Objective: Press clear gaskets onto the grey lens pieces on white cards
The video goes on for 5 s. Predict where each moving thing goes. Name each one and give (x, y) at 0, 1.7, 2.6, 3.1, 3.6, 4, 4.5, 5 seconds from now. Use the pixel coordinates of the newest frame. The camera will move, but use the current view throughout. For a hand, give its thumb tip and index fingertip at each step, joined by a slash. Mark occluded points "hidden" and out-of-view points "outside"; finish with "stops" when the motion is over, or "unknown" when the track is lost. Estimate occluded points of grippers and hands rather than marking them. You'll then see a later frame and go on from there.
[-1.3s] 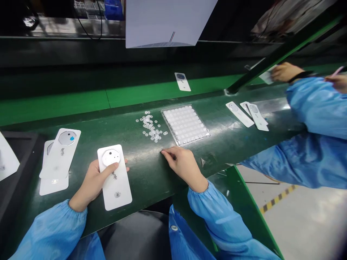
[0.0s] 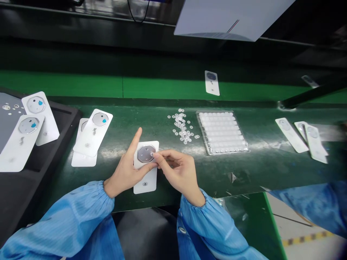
white card with grey lens piece: (146, 168) (64, 75) stops
white card with grey lens piece: (93, 132) hidden (140, 164) (142, 169) (146, 170) (148, 171) (148, 171) (151, 169)
right hand: (154, 155)/(153, 158) (170, 156)/(152, 164) (160, 162)/(154, 159) (157, 156)/(146, 151) (155, 153)/(151, 154) (155, 153)/(150, 153) (161, 149)/(159, 151) (256, 211)/(249, 211)

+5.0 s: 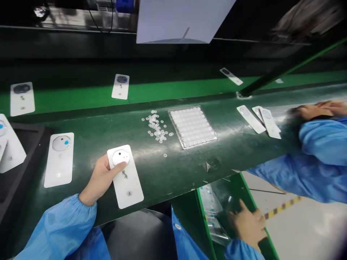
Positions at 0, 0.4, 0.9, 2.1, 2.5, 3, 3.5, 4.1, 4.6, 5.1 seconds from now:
white card with grey lens piece: (125, 176) (128, 179) (125, 179) (114, 185) (114, 186) (105, 154) (70, 69) stops
white card with grey lens piece: (120, 87) (120, 87) (120, 87) (120, 87) (120, 87) (120, 87) (43, 76) (115, 166) (119, 173) (121, 174)
small clear ring gasket: (165, 155) (166, 155) hidden (135, 166) (135, 166) hidden hidden hidden hidden hidden
left hand: (128, 162)/(126, 155) (129, 162)/(126, 154) (131, 165)/(110, 139) (135, 174)/(117, 141) (133, 174)/(115, 141) (114, 128)/(100, 116) (83, 76)/(83, 73) (120, 148)/(121, 145) (124, 157)/(128, 149) (125, 161)/(128, 154)
right hand: (230, 196)/(225, 197) (168, 163)/(163, 156) (167, 202)/(159, 203) (136, 168)/(135, 171) (131, 168)/(137, 165) (123, 152)/(126, 155) (115, 121)/(119, 129) (126, 171)/(125, 173) (128, 160)/(119, 156) (126, 159)/(121, 157)

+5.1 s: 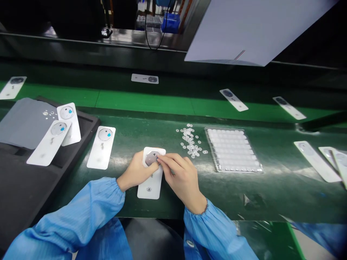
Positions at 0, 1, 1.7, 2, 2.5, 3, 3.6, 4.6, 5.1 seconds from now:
white card with grey lens piece: (151, 173) (160, 172) (160, 172) (158, 169) (158, 172) (159, 172) (159, 173) (156, 163) (104, 94)
small clear ring gasket: hidden hidden (195, 150) (184, 152) (166, 164) (169, 165) (164, 163) hidden hidden
left hand: (159, 162)/(162, 156) (165, 160)/(162, 153) (165, 160)/(158, 146) (161, 161)/(161, 144) (168, 167)/(173, 161) (169, 167)/(171, 162) (169, 171)/(152, 136) (160, 150)/(148, 134) (136, 135)/(109, 114)

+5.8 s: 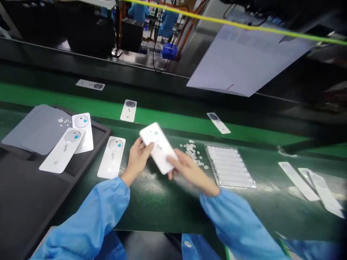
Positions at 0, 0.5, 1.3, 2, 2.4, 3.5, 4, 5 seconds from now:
white card with grey lens piece: (159, 147) (162, 181) (159, 180) (162, 179) (164, 178) (170, 179) (176, 180) (169, 187)
small clear ring gasket: hidden hidden hidden hidden hidden (198, 215) (193, 204) (183, 180)
left hand: (155, 145)/(148, 137) (170, 167)/(165, 153) (168, 167)/(167, 157) (168, 169)/(157, 149) (168, 167)/(155, 148) (171, 168)/(153, 144) (173, 169)/(169, 156) (182, 184)/(184, 180)
right hand: (164, 154)/(164, 158) (186, 176)/(180, 175) (171, 172)/(163, 166) (172, 166)/(170, 169) (270, 218)/(266, 224) (196, 230)/(195, 212) (197, 216)/(192, 217) (185, 181)/(182, 185)

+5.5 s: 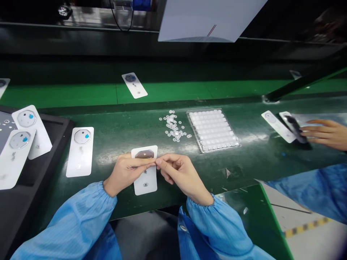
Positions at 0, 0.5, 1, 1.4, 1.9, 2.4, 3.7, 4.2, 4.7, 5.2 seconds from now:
white card with grey lens piece: (145, 170) (144, 170) (146, 172) (145, 170) (144, 171) (142, 170) (133, 73) stops
white card with grey lens piece: (134, 85) (134, 85) (134, 85) (134, 85) (134, 85) (134, 85) hidden (138, 158) (131, 166) (133, 168)
small clear ring gasket: (156, 162) (154, 162) (156, 162) (152, 158) (151, 157) (148, 156) hidden hidden hidden hidden
left hand: (151, 164)/(156, 160) (153, 164)/(156, 159) (155, 165)/(159, 158) (153, 164)/(138, 130) (152, 164)/(134, 130) (149, 158)/(131, 128) unknown
right hand: (156, 160)/(155, 168) (155, 162)/(153, 168) (154, 166)/(155, 168) (154, 160)/(152, 163) (152, 160)/(151, 164) (148, 157)/(150, 150) (142, 126)/(140, 121) (139, 159)/(135, 160) (142, 156)/(141, 157) (142, 154)/(134, 149)

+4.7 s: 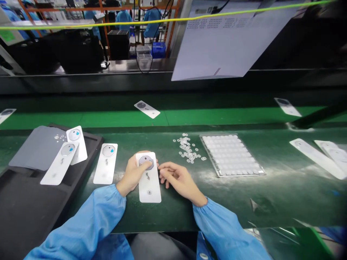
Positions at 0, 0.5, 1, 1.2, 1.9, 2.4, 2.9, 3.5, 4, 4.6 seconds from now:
white card with grey lens piece: (149, 177) (148, 179) (148, 177) (149, 176) (167, 176) (161, 176) (153, 175) stops
small clear ring gasket: hidden hidden hidden hidden hidden (202, 156) (165, 169) (166, 171) (165, 172) (161, 168)
left hand: (154, 162)/(150, 153) (156, 167)/(155, 158) (156, 169)/(156, 156) (157, 167)/(155, 154) (161, 164)/(153, 151) (160, 165)/(149, 148) (165, 171)/(167, 170) (164, 173)/(167, 172) (165, 174)/(167, 170) (162, 174)/(151, 147)
right hand: (159, 170)/(157, 171) (159, 168)/(152, 164) (159, 163)/(157, 166) (174, 162)/(174, 166) (247, 187)/(242, 183) (199, 152)/(200, 157) (166, 168)/(165, 174) (165, 169)/(165, 177) (166, 171)/(165, 178) (161, 169)/(161, 173)

